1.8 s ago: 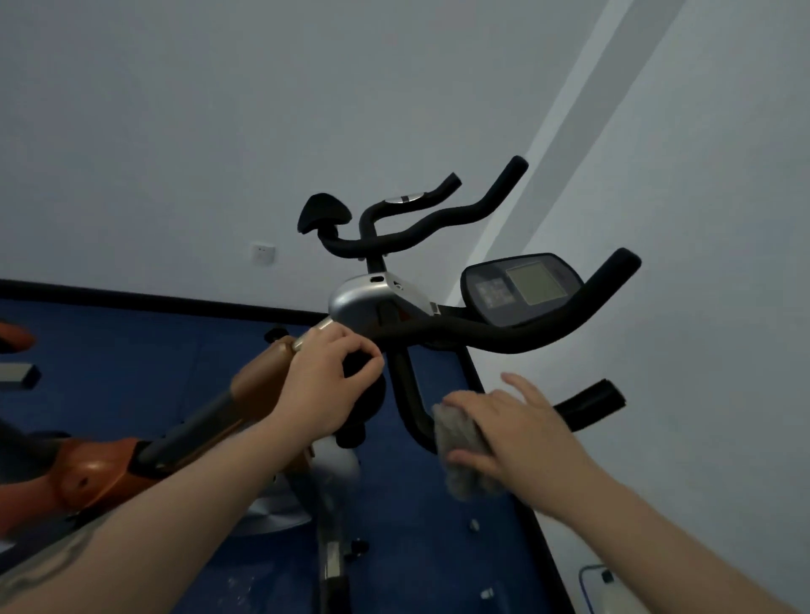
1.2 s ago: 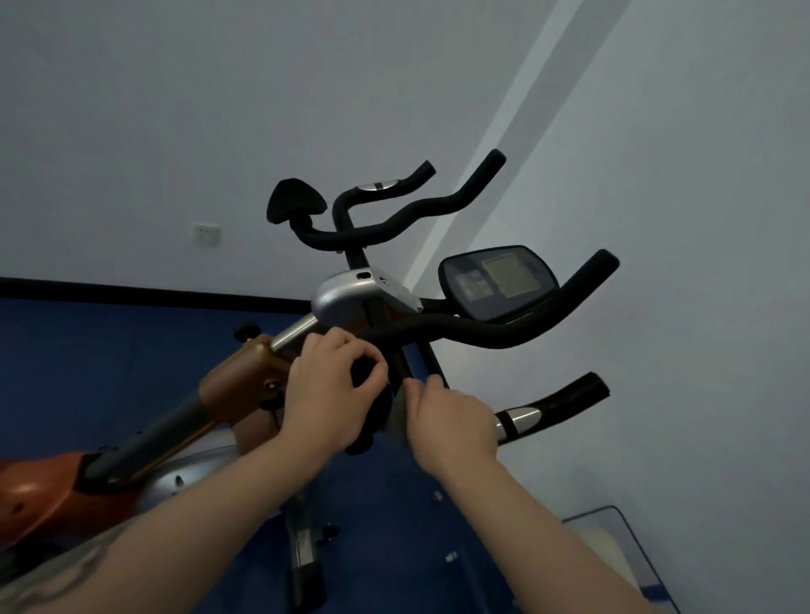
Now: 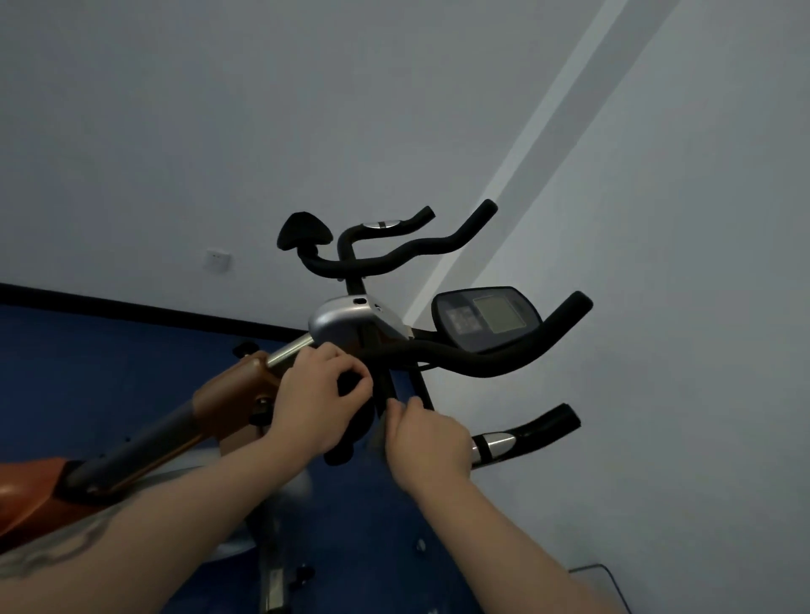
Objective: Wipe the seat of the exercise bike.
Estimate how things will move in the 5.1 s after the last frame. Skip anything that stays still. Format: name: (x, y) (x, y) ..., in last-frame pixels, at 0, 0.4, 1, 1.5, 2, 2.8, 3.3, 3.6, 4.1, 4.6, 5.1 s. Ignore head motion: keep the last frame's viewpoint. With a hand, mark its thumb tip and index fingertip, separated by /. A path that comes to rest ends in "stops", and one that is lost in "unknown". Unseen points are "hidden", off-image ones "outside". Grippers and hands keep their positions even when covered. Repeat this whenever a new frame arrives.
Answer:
grey cleaning cloth: (378, 434) (415, 458) (393, 446) (392, 426) (389, 430) (388, 420) (509, 448) (400, 455) (377, 429) (384, 427) (387, 433)
right hand: (388, 405)/(400, 408) (399, 446)/(416, 422) (388, 422)/(405, 407) (380, 384)/(386, 371) (377, 386)/(397, 391) (379, 381)/(390, 379) (503, 450)/(501, 429) (413, 426)/(419, 427) (387, 402)/(399, 396) (382, 405)/(402, 407) (378, 424)/(404, 408)

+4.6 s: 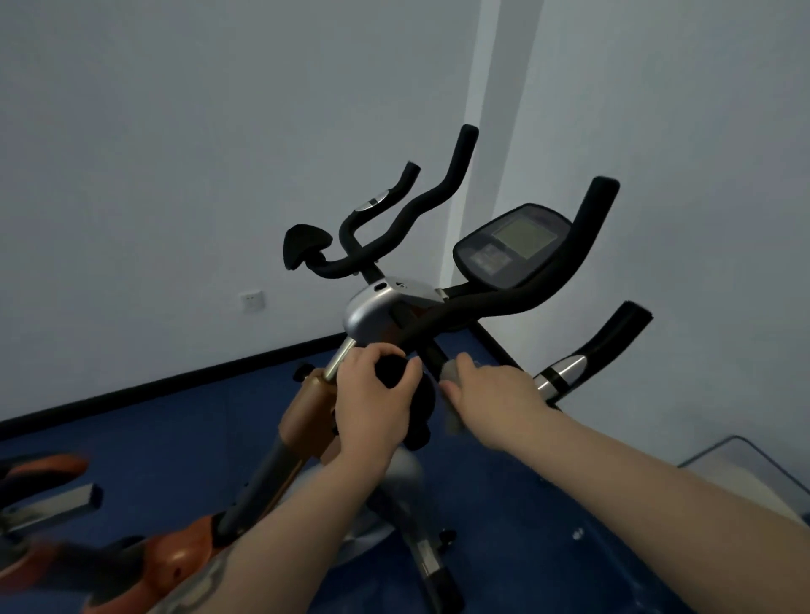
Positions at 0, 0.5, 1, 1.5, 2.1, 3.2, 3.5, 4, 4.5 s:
grey cleaning cloth: (452, 395) (457, 400) (472, 408) (590, 353) (462, 416) (589, 360) (471, 415) (446, 391) (458, 404)
right hand: (441, 376)/(462, 370) (444, 395)/(463, 370) (453, 416)/(469, 374) (595, 370)/(573, 334) (465, 398)/(442, 372) (586, 364)/(561, 327) (451, 396)/(470, 380) (440, 380)/(462, 354) (455, 405)/(468, 375)

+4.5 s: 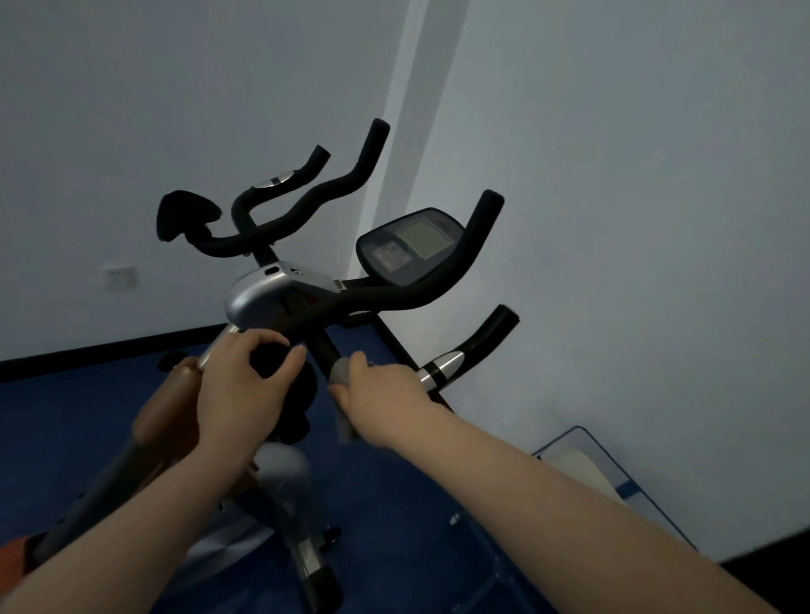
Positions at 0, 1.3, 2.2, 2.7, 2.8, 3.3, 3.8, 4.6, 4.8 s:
grey cleaning cloth: (343, 396) (325, 376) (337, 394) (343, 403) (332, 381) (341, 399) (344, 396) (358, 276) (311, 292)
left hand: (301, 346)/(289, 343) (300, 348)/(290, 345) (301, 346)/(290, 343) (301, 345)/(290, 344) (299, 345)/(289, 345) (300, 347)/(290, 345) (299, 347)/(290, 345) (280, 342)/(268, 334) (281, 340)/(269, 344)
right hand: (340, 397)/(356, 367) (331, 381)/(334, 349) (335, 381)/(321, 344) (337, 381)/(327, 346) (331, 371)/(348, 354) (334, 380)/(353, 365) (331, 380)/(352, 361) (340, 247)/(346, 232) (300, 275)/(310, 267)

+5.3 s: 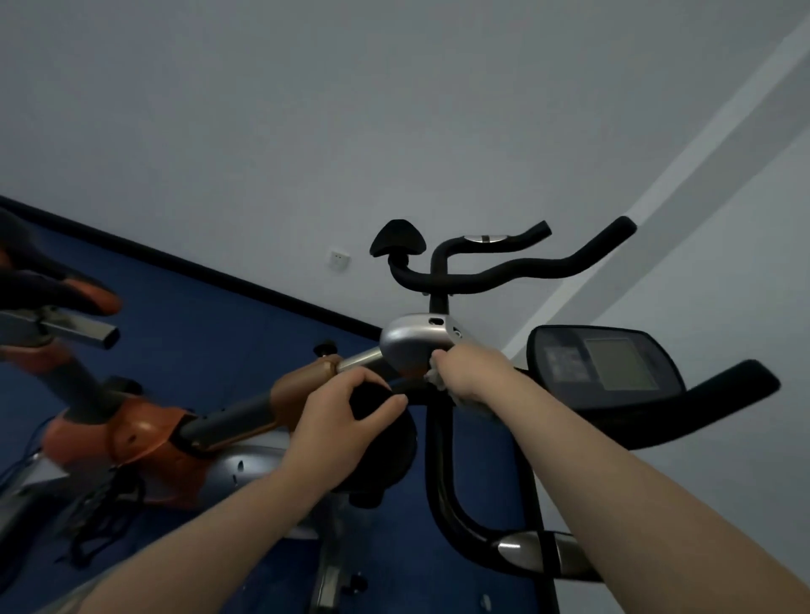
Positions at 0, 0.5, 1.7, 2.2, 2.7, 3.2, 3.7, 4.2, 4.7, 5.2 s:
grey cleaning cloth: (449, 385) (429, 379) (489, 363) (497, 378) (477, 380) (500, 391) (459, 367) (505, 391) (440, 367) (503, 387)
left hand: (403, 399)/(394, 396) (402, 400)/(394, 395) (398, 413)/(427, 373) stops
right hand: (445, 377)/(446, 385) (434, 374)/(445, 373) (467, 368)/(490, 348) (495, 366)/(497, 353) (467, 381)/(475, 361) (496, 379)/(507, 368) (442, 362)/(467, 348) (502, 359)/(526, 370) (418, 368)/(438, 355) (491, 367)/(515, 364)

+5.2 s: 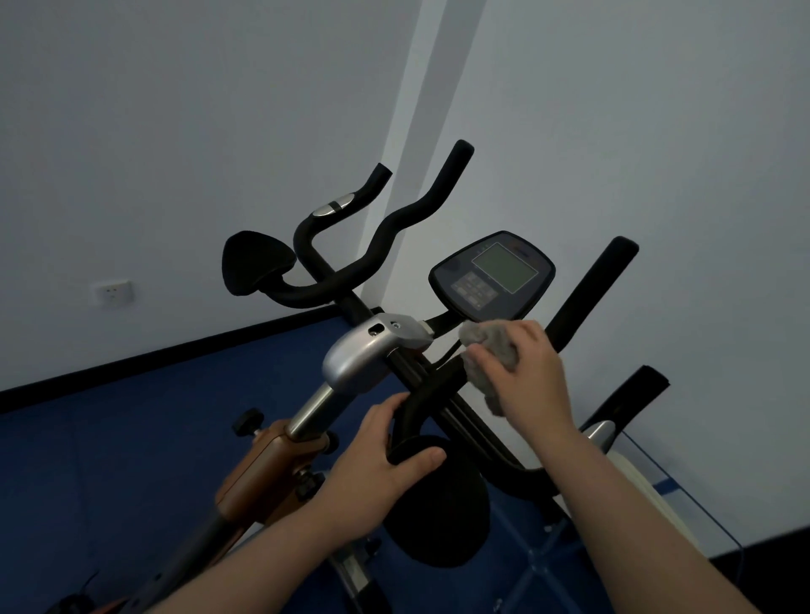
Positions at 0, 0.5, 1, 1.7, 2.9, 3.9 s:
grey cleaning cloth: (487, 357) (454, 373) (523, 355) (551, 352) (570, 335) (594, 323)
left hand: (448, 455)/(425, 394) (444, 453)/(411, 397) (466, 373)/(457, 357) (466, 374)/(455, 367) (496, 345)/(484, 362) (490, 344)/(485, 360)
right hand: (469, 347)/(480, 331) (445, 386)/(447, 357) (516, 331)/(525, 326) (541, 331)/(546, 325) (554, 319)/(552, 311) (579, 291)/(581, 289)

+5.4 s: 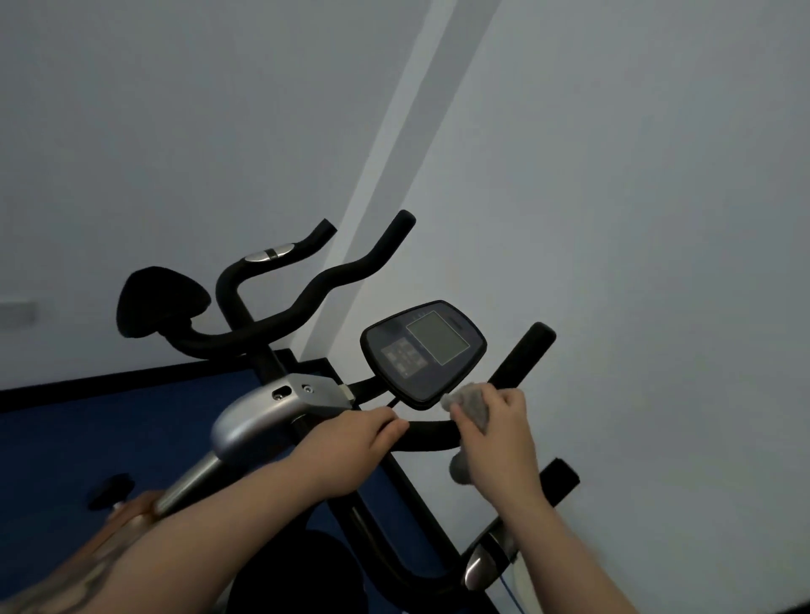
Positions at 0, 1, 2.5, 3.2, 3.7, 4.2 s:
grey cleaning cloth: (468, 422) (520, 376) (561, 357) (564, 347) (555, 368) (538, 389)
left hand: (405, 418)/(401, 433) (447, 407)/(434, 431) (536, 346)/(560, 344) (530, 350)/(527, 344) (530, 350)/(528, 343) (536, 357)/(534, 356)
right hand: (454, 399)/(461, 398) (513, 367)/(517, 357) (557, 342)/(562, 335) (570, 320)/(572, 318) (551, 353)/(551, 350) (537, 355)/(537, 361)

